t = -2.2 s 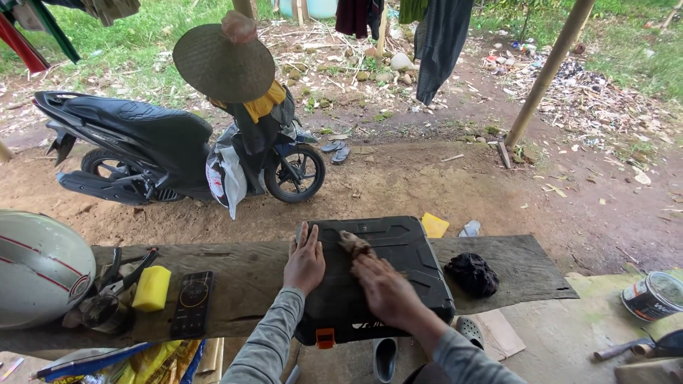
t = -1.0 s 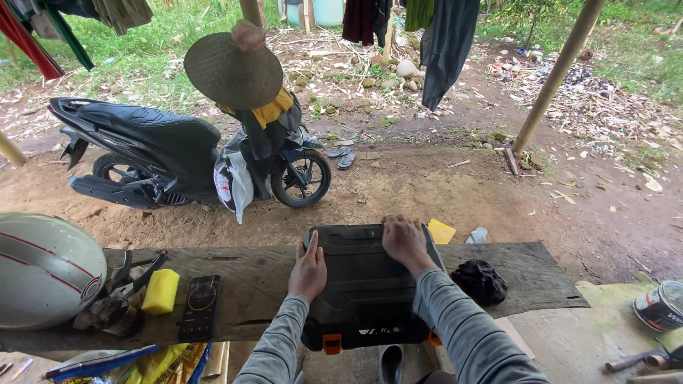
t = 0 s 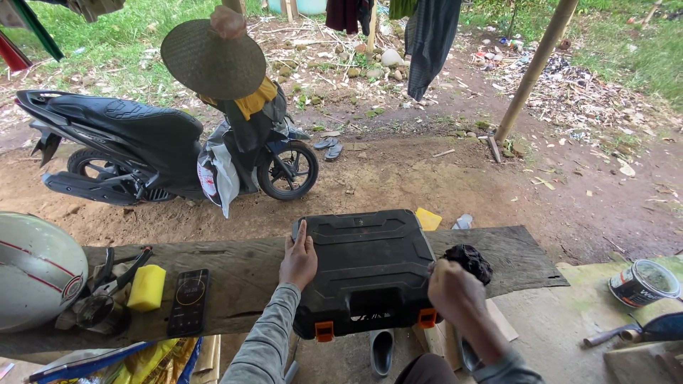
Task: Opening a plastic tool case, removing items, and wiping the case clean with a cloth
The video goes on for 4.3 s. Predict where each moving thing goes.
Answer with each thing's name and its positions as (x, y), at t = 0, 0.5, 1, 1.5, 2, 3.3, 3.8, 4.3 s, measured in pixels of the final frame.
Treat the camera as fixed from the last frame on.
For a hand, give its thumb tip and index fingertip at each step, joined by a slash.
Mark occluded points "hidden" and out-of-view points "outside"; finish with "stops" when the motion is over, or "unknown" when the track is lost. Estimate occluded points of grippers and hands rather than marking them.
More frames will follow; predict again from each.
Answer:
brown crumpled cloth: (435, 272) (402, 237) (373, 239) (356, 229) (339, 231) (324, 260) stops
left hand: (309, 239)/(302, 221) (308, 237)/(302, 219) (307, 238)/(302, 221) (307, 235)/(302, 221) (308, 227)/(303, 221) (324, 235)/(289, 227) stops
right hand: (435, 269)/(433, 272) (418, 213)/(411, 210) (374, 256)/(383, 228) (348, 252)/(351, 233) (341, 254)/(343, 234) (447, 270)/(450, 249) (437, 265)/(441, 249) (433, 249)/(418, 249)

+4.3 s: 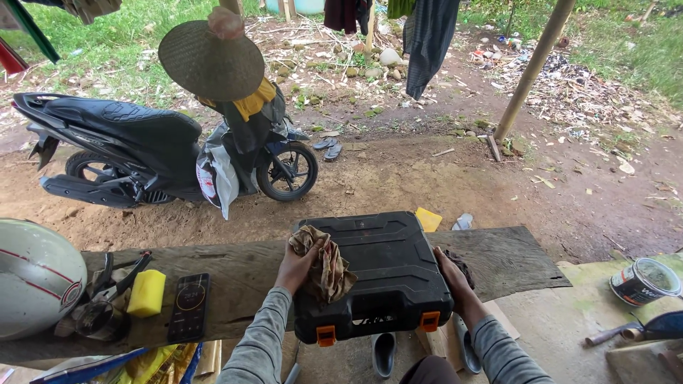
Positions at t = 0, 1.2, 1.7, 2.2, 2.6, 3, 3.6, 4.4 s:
black plastic tool case with orange latches: (367, 274) (364, 273) (355, 271) (345, 266) stops
brown crumpled cloth: (323, 262) (320, 261) (310, 258) (300, 254) (302, 256) (290, 246) (382, 220) (395, 243)
left hand: (326, 239)/(290, 234) (322, 238)/(293, 233) (311, 236)/(283, 233) (302, 232)/(274, 229) (303, 233)/(275, 230) (272, 223)/(269, 226) (294, 233)/(271, 223) (299, 238)/(294, 224)
right hand: (434, 251)/(419, 251) (437, 247)/(426, 247) (424, 245)/(414, 245) (418, 240)/(409, 240) (392, 231)/(397, 221) (290, 264)/(283, 239) (382, 234)/(383, 222) (392, 275)/(391, 261)

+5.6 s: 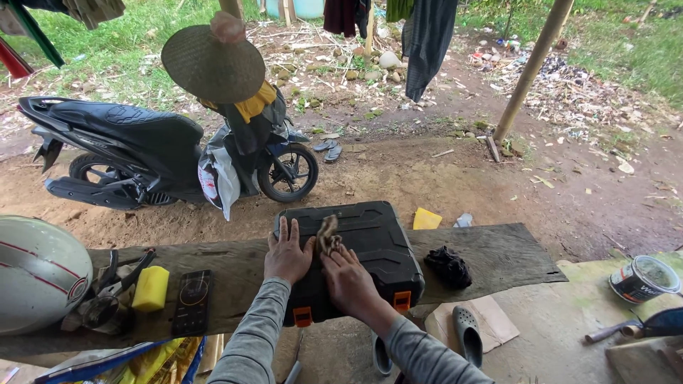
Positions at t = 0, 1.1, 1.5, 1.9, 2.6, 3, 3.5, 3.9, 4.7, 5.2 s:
brown crumpled cloth: (328, 234) (407, 209) (412, 221) (463, 234) (468, 223) (527, 251) (520, 239) stops
black crumpled cloth: (448, 268) (448, 268) (448, 268) (448, 268) (453, 237) (483, 241) (495, 224) (380, 219) (403, 227) (345, 224)
left hand: (314, 238)/(293, 222) (319, 236)/(296, 220) (316, 241)/(294, 220) (315, 241)/(294, 220) (315, 239)/(294, 220) (315, 239)/(294, 220) (312, 239)/(293, 220) (308, 234)/(275, 219) (306, 234)/(272, 224) (296, 235)/(274, 228)
right hand: (325, 269)/(323, 253) (391, 245)/(389, 233) (396, 260)/(384, 253) (433, 269)/(441, 249) (461, 237)/(463, 234) (465, 253)/(484, 237) (504, 229)/(507, 226) (384, 237)/(384, 218) (365, 233)/(368, 216) (326, 241)/(324, 221)

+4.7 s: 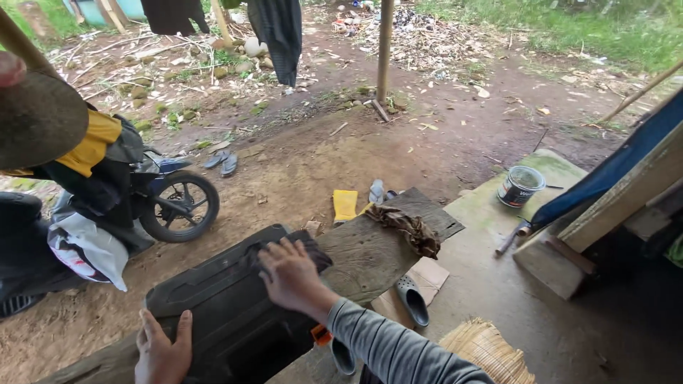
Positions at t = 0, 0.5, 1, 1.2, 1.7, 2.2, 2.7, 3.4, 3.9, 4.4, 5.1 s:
black plastic tool case with orange latches: (237, 315) (242, 314) (264, 304) (292, 287) (325, 266) stops
black crumpled cloth: (297, 254) (228, 282) (282, 245) (311, 230) (345, 219) (281, 273) (287, 220) (291, 292) (351, 233) (303, 333) (383, 237)
left hand: (189, 308)/(142, 312) (172, 319)/(144, 317) (203, 310)/(195, 305) (235, 287)/(228, 284) (271, 261)/(262, 260) (251, 259)/(243, 254) (244, 263)/(247, 261) (246, 261)/(225, 252) (261, 260)/(244, 255) (256, 266)/(245, 260) (258, 263)/(245, 269)
right hand: (259, 276)/(258, 253) (213, 309)/(205, 285) (284, 262)/(279, 243) (311, 249)/(308, 230) (329, 240)/(330, 218) (281, 260)/(286, 252) (268, 242)/(268, 222) (293, 270)/(288, 270) (334, 258)/(332, 238) (304, 297)/(305, 311) (393, 215)/(386, 221)

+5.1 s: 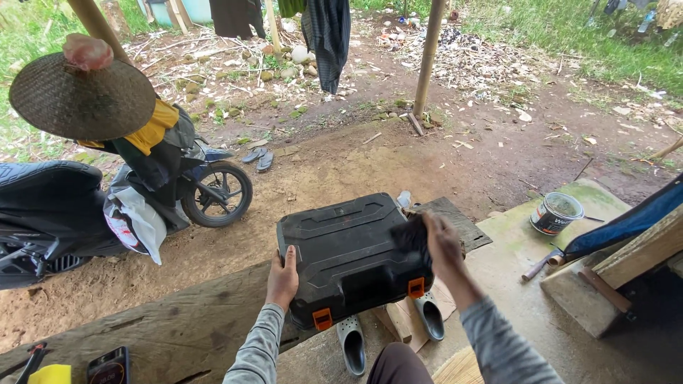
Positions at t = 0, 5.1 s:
black plastic tool case with orange latches: (352, 259) (371, 301)
black crumpled cloth: (411, 234) (463, 276)
left hand: (291, 245)/(276, 251) (306, 284)/(299, 281)
right hand: (422, 215)/(415, 220) (462, 299)/(442, 309)

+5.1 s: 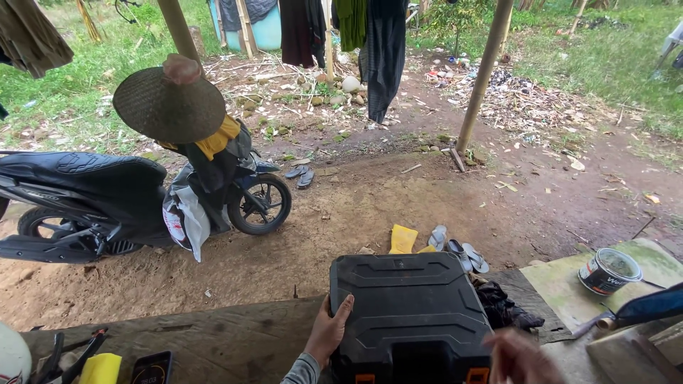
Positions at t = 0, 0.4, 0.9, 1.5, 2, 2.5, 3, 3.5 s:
black plastic tool case with orange latches: (409, 322) (409, 321) (388, 329) (340, 344) (331, 347) stops
left hand: (349, 294)/(340, 291) (347, 293)/(336, 290) (325, 304)/(310, 302) (269, 333)/(267, 326) (252, 342)/(245, 345) (257, 360)/(242, 357) (256, 364)/(239, 357) (252, 368)/(240, 364)
right hand: (504, 336)/(481, 343) (474, 299)/(470, 279) (456, 301)/(450, 281) (404, 313)/(401, 288) (398, 322)/(395, 297) (403, 344)/(407, 320) (405, 344)/(407, 326) (403, 345)/(407, 326)

